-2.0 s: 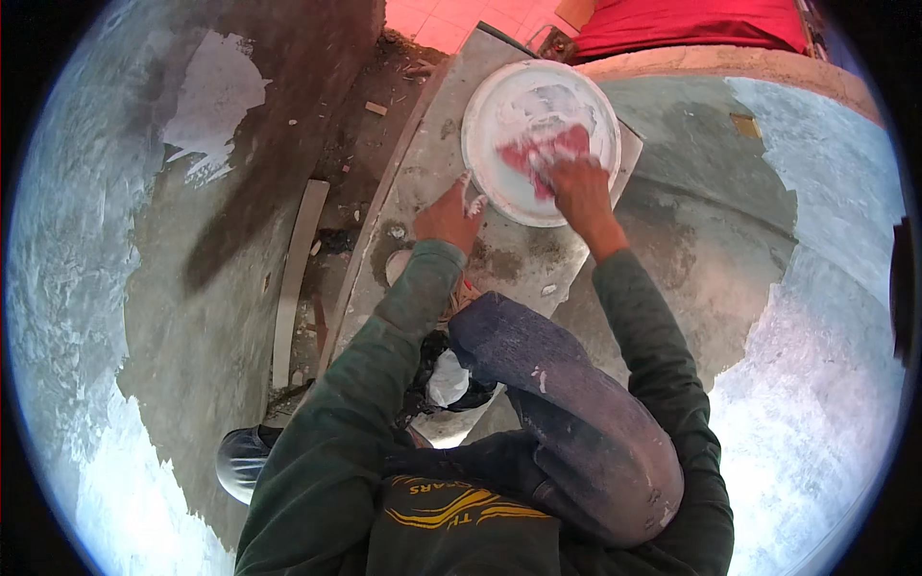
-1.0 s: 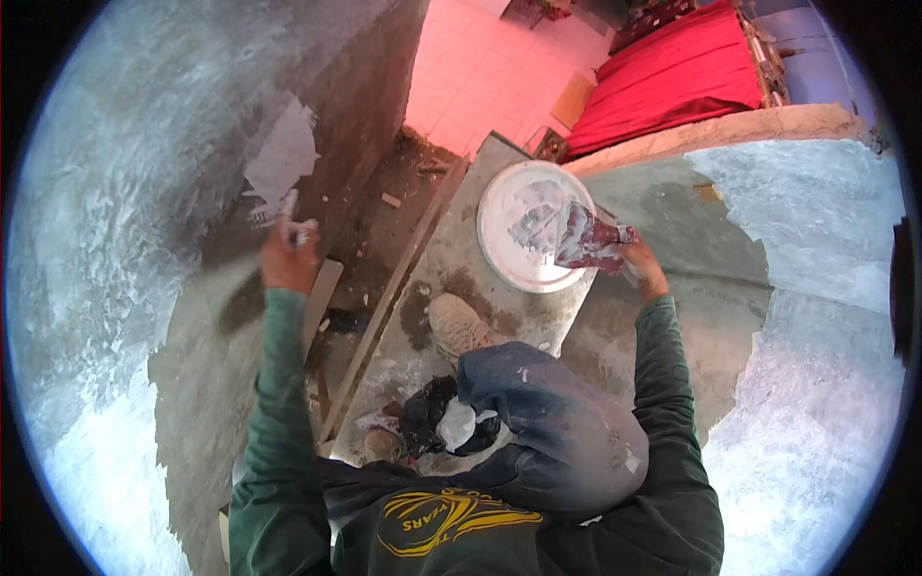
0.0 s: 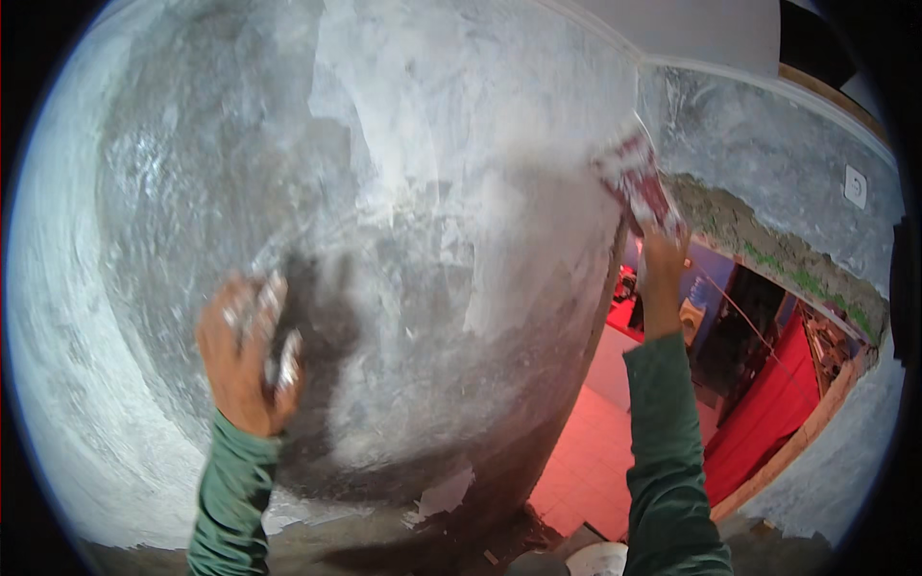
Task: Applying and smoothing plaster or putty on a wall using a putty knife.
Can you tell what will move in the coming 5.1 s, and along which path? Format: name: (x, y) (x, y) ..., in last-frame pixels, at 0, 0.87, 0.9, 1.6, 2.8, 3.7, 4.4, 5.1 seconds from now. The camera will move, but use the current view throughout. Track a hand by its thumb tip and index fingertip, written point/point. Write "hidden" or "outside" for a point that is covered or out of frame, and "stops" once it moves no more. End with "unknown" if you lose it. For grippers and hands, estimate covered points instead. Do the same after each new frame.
red putty knife: (635, 176) outside outside (515, 8) outside (558, 14) (571, 36) (549, 13)
right hand: (638, 221)/(658, 198) (524, 33)/outside (523, 33)/outside (526, 41)/(514, 1) (481, 7)/outside (553, 50)/(556, 12) (581, 63)/(572, 33) (556, 40)/(546, 10)

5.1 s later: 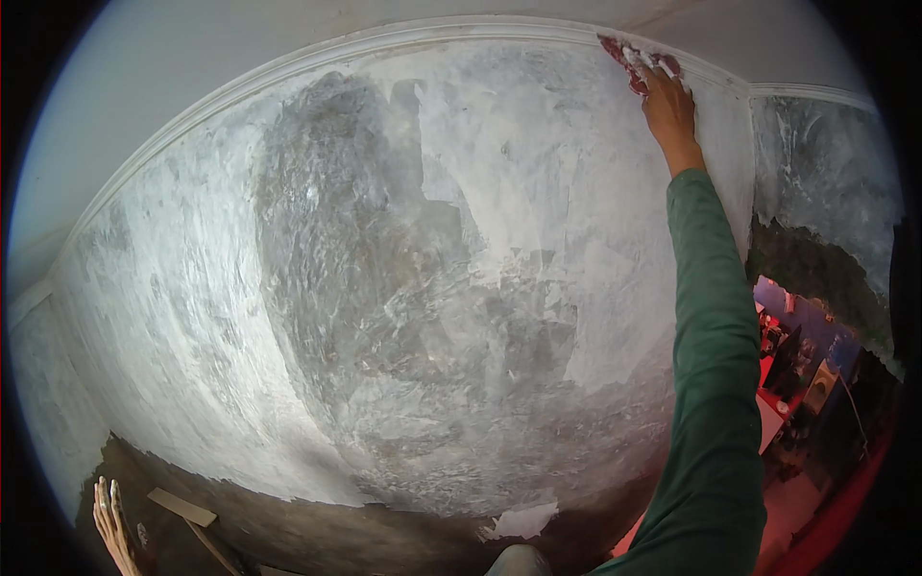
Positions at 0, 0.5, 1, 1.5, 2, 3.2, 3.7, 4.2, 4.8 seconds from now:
red putty knife: (641, 63) (607, 55) (581, 75) (643, 387) (696, 548) outside outside (670, 575) (759, 242)
left hand: (136, 526)/(113, 484) (175, 519)/(157, 466) (198, 529)/(177, 481) (277, 508)/(256, 469) (440, 519)/(453, 490) outside outside/(505, 572) (485, 527)/(493, 500) (388, 398)/(381, 358)
right hand: (654, 93)/(637, 60) (621, 87)/(602, 52) (597, 111)/(573, 71) (647, 413)/(656, 395) (702, 556)/(706, 547) outside outside outside (761, 279)/(765, 258)

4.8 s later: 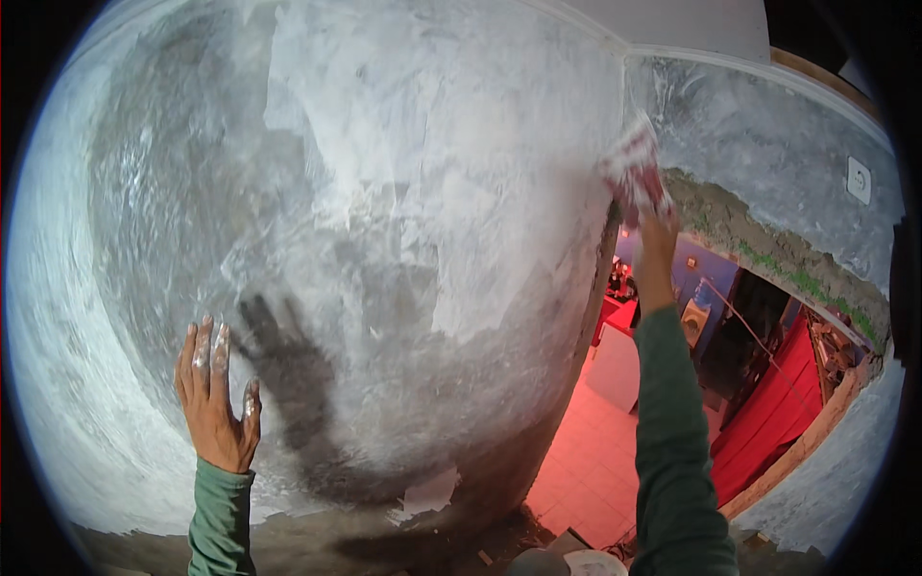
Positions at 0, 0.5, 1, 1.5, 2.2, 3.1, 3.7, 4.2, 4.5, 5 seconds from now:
red putty knife: (635, 173) (569, 18) (550, 12) (551, 22) (531, 8) (520, 115) (429, 420) (336, 430) (339, 507) (364, 425)
left hand: (242, 380)/(223, 329) (251, 399)/(241, 333) (356, 12)/outside unknown
right hand: (640, 206)/(642, 188) (576, 52)/(568, 17) (561, 41)/(549, 6) (563, 47)/(550, 19) (537, 39)/(529, 5) (531, 141)/(525, 115) (444, 432)/(456, 421) (327, 445)/(334, 420) (336, 513)/(333, 493) (366, 416)/(366, 414)

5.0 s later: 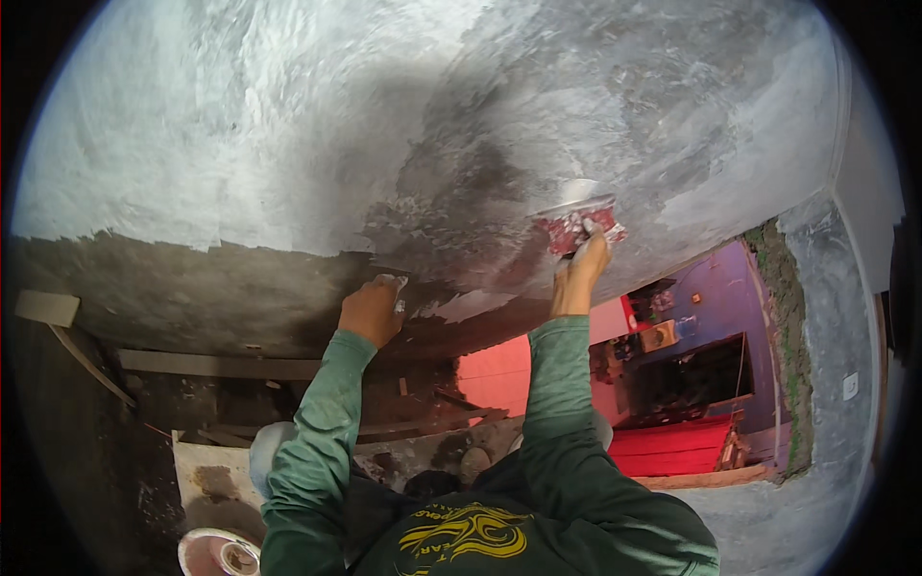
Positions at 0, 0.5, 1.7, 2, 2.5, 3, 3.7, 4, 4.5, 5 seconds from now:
red putty knife: (579, 226) (519, 191) (693, 209) (624, 231) (678, 218) (744, 155) (647, 245) (674, 207) (671, 220) (542, 225)
left hand: (399, 309)/(400, 282) (382, 310)/(385, 286) (377, 325)/(382, 303) (378, 330)/(384, 308) (396, 327)/(402, 307) (387, 331)/(394, 312) (391, 333)/(400, 314) (421, 316)/(438, 275) (352, 283)/(330, 272) (383, 264)/(374, 260)
right hand: (590, 221)/(590, 220) (519, 219)/(531, 190) (692, 232)/(697, 217) (610, 251)/(618, 243) (700, 211)/(692, 208) (749, 180)/(752, 166) (648, 267)/(649, 264) (659, 226)/(672, 218) (667, 228)/(672, 222) (523, 251)/(540, 229)

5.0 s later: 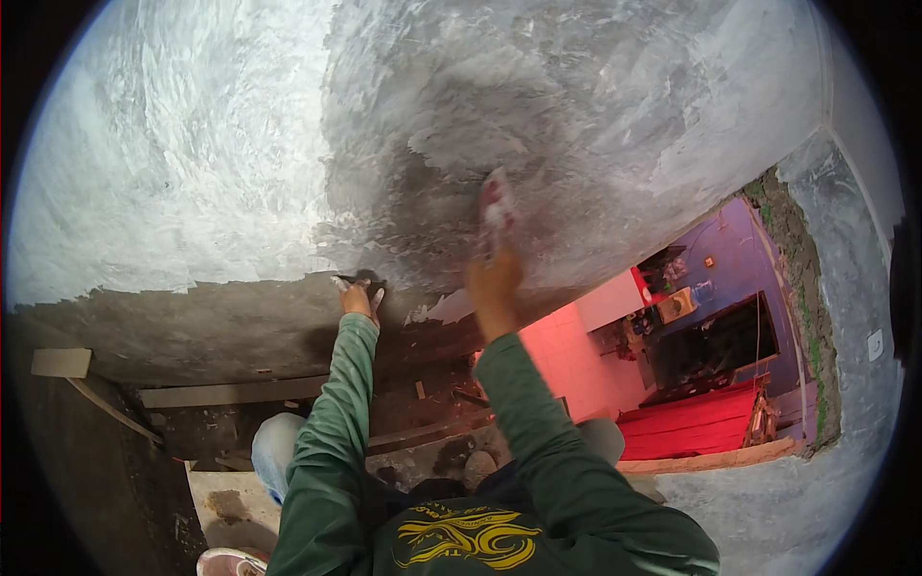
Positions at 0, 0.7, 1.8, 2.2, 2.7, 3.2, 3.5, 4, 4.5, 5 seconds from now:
red putty knife: (497, 213) (534, 219) (384, 249) (361, 270) (319, 271) (153, 203) (171, 186) (210, 169) (299, 316) (583, 463)
left hand: (349, 279)/(343, 276) (335, 300)/(324, 292) (327, 293)/(315, 284) (322, 301)/(312, 292) (306, 314)/(300, 305) (352, 305)/(339, 303) (347, 317)/(332, 315) (365, 307)/(350, 306) (336, 346)/(322, 339) (459, 427)/(462, 407)
right hand: (480, 245)/(497, 218) (519, 232)/(543, 208) (406, 262)/(406, 233) (386, 294)/(367, 256) (328, 302)/(306, 266) (193, 234)/(160, 218) (199, 231)/(187, 218) (248, 206)/(220, 174) (322, 332)/(306, 317) (593, 464)/(593, 461)

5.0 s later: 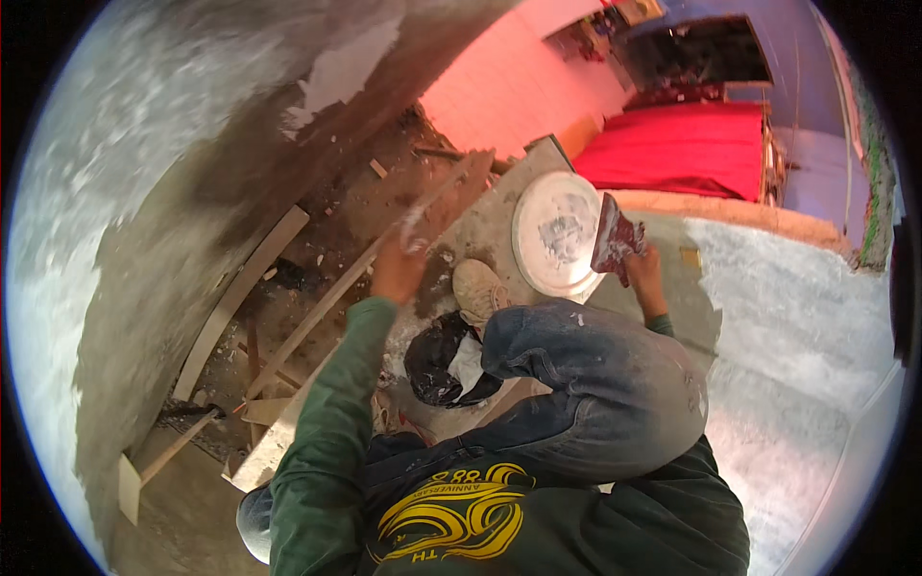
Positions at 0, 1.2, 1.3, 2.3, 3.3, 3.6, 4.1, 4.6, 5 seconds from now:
red putty knife: (615, 239) (574, 232) (556, 233) (574, 140) hidden hidden hidden hidden hidden
left hand: (424, 242)/(415, 209) (504, 262)/(494, 240) (503, 262)/(495, 242) (368, 232)/(363, 215) (137, 229)/(117, 249) (140, 211)/(115, 228) (110, 216)/(113, 213) (115, 248)/(110, 258) (112, 340)/(110, 345)
right hand: (630, 242)/(628, 234) (567, 258)/(576, 242) (550, 251)/(557, 237) (595, 152)/(583, 136) unknown

